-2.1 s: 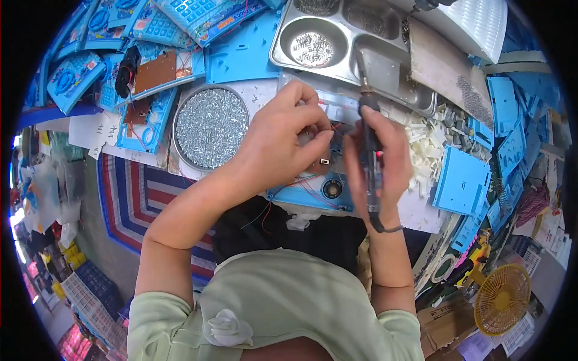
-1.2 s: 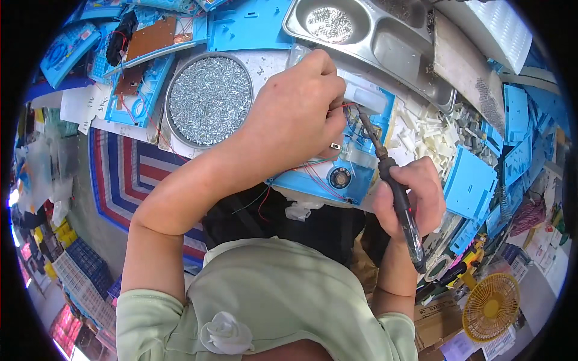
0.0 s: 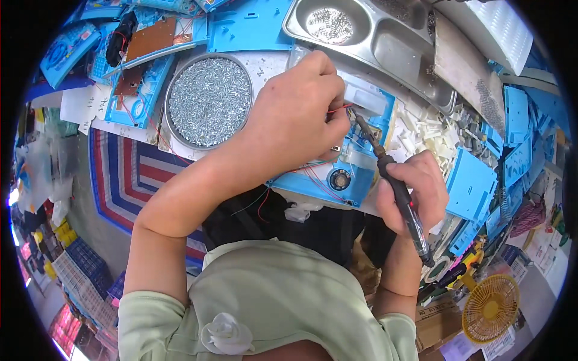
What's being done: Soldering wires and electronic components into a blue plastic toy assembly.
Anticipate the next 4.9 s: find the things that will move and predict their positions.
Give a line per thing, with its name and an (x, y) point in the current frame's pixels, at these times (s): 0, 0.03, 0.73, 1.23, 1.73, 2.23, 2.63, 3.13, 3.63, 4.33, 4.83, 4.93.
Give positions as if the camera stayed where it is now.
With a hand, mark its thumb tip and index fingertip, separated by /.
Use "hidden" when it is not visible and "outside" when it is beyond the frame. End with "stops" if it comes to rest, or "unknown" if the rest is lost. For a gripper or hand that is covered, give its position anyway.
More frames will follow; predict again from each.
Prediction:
soldering iron: (394, 179) (393, 179) (396, 176) (402, 186) (430, 196) (418, 170) (431, 221) (396, 218) (394, 219) (409, 220) (400, 221) (400, 221)
left hand: (336, 109)/(330, 104) (336, 110)/(329, 104) (339, 109)/(331, 103) (339, 108)/(330, 104) (345, 158)/(358, 148) (346, 161)/(355, 156) (339, 158)/(346, 153) (328, 165)/(334, 159) (330, 166)/(334, 160) (328, 170)/(340, 164) (323, 174)/(327, 166) (324, 176)/(325, 167)
right hand: (380, 177)/(392, 164) (380, 176)/(391, 163) (383, 172)/(395, 160) (388, 182)/(403, 171) (418, 200)/(439, 191) (396, 184)/(428, 159) (424, 230)/(438, 211) (388, 220)/(397, 207) (386, 219)/(395, 205) (402, 224)/(413, 208) (390, 224)/(402, 207) (389, 224)/(401, 208)

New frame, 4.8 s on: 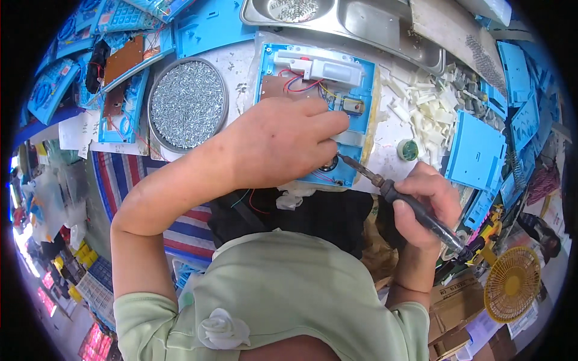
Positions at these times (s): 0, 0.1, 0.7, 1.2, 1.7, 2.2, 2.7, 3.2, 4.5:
soldering iron: (401, 199) (400, 198) (404, 196) (414, 197) (482, 229) (519, 190) hidden hidden hidden
left hand: (311, 158)/(313, 149) (312, 159)/(312, 150) (313, 161)/(313, 152) (312, 161)/(311, 151) (282, 148)/(311, 138) (283, 147)/(310, 137) (303, 126)/(328, 118) (327, 124)/(347, 107) (329, 128)/(348, 110)
right hand: (390, 203)/(400, 183) (389, 202)/(399, 184) (392, 199)/(401, 180) (410, 204)/(418, 183) (483, 235)/(487, 225) (519, 203)/(519, 197) (362, 112)/(375, 115) (370, 110)/(377, 114) (370, 108)/(375, 116)

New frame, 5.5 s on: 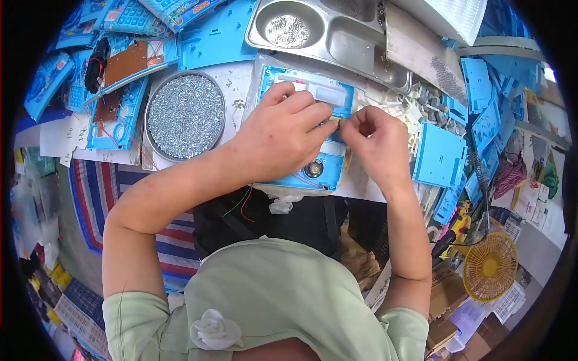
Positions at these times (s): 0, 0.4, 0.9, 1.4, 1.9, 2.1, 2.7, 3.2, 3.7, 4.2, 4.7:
blue plastic back cover: (440, 155) (440, 155) (440, 155) (440, 155) (440, 155) (440, 155) (428, 154) (415, 121) (362, 84) (436, 128) (428, 136)
left hand: (311, 143)/(332, 124) (310, 143)/(332, 125) (310, 140)/(332, 124) (312, 127)/(320, 112) (322, 114)/(329, 106) (314, 125)/(328, 113) (308, 124)/(327, 112) (380, 126)/(381, 99) (323, 76)/(319, 65) (299, 150)/(300, 132) (296, 148)/(304, 142)
right hand: (342, 126)/(350, 128) (343, 126)/(348, 129) (344, 127)/(349, 128) (337, 124)/(346, 119) (334, 124)/(343, 122) (330, 121)/(340, 119) (451, 157)/(467, 145) (456, 109)/(477, 58) (409, 130)/(426, 96) (462, 175)/(468, 151) (459, 183)/(463, 158)

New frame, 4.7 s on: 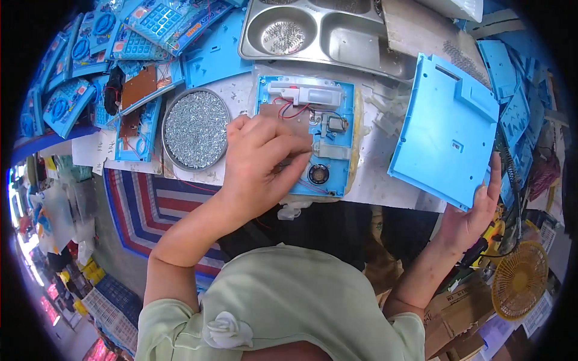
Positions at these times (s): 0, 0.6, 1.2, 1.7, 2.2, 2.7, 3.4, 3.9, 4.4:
blue toy assembly with circuit board and wires: (303, 134) (303, 134) (303, 134) (303, 134) (303, 134) (303, 134) (303, 134) (299, 133) (338, 163)
blue plastic back cover: (446, 132) (448, 134) (471, 139) (484, 138) (458, 142) stops
left hand: (300, 155)/(305, 148) (292, 151)/(301, 125) (313, 183)/(322, 170) (158, 297)/(143, 243) outside outside outside (181, 227)/(171, 238) (235, 169)/(237, 177)
right hand: (484, 186)/(490, 155) (482, 189)/(491, 158) (498, 188)/(507, 165) (499, 185)/(511, 169) (474, 174)/(484, 165) (469, 184)/(485, 173) (377, 180)/(382, 171) (350, 181)/(361, 192) (367, 222)/(369, 228)

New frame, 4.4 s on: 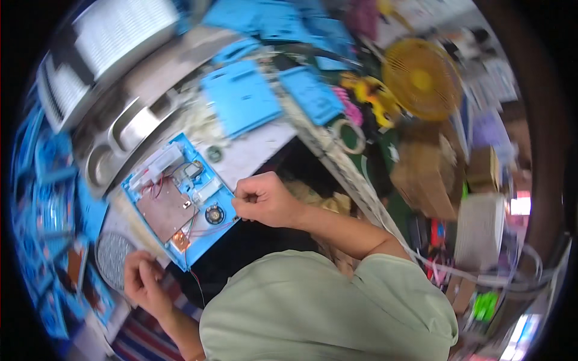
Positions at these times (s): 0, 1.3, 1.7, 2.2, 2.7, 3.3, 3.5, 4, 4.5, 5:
blue toy assembly with circuit board and wires: (181, 199) (438, 174) (460, 169) (424, 134) (187, 219) (163, 205) (168, 201) (167, 201) (161, 205) (161, 205)
grey electric screwdriver: (70, 58) (70, 58) (70, 58) (70, 58) (70, 58) (70, 58) (70, 58) (70, 58) (70, 58) (46, 108)
left hand: (144, 257)/(151, 261) (180, 242)/(183, 249) (188, 238)/(189, 245) (227, 253)/(231, 244) (180, 272)/(165, 255) (159, 247)/(144, 235) (160, 241)/(143, 228) (167, 252)/(148, 232) (139, 198)/(132, 196) (96, 205)/(86, 195)
right hand: (239, 207)/(248, 209) (444, 186)/(441, 189) (459, 190)/(456, 191) (434, 179)/(431, 191) (244, 218)/(256, 220) (209, 199)/(221, 198) (213, 198)/(226, 196) (211, 200)/(222, 193) (123, 40)/(126, 23) (59, 153)/(49, 127)

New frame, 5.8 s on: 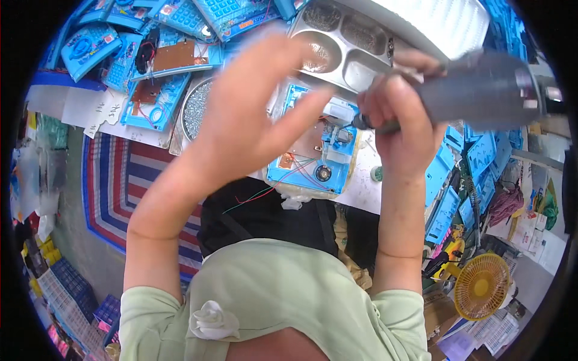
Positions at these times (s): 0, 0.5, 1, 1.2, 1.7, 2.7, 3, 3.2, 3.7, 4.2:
grey electric screwdriver: (461, 95) (407, 113) (404, 113) (407, 131) (378, 154) (370, 100) (363, 94) (361, 95) (369, 115) (433, 130)
left hand: (325, 109)/(336, 74) (292, 159)/(298, 150) (304, 150)/(308, 136) (309, 146)/(309, 135) (278, 154)/(271, 153) (265, 147)/(263, 139) (268, 146)/(264, 140) (269, 144)/(265, 136) (285, 139)/(284, 131) (288, 153)/(290, 131)
right hand: (388, 82)/(389, 58) (345, 101)/(351, 84) (346, 101)/(355, 94) (369, 126)/(364, 81) (309, 154)/(329, 127) (319, 93)/(330, 67) (303, 86)/(319, 73) (295, 88)/(314, 78) (341, 110)/(314, 58) (390, 109)/(395, 85)

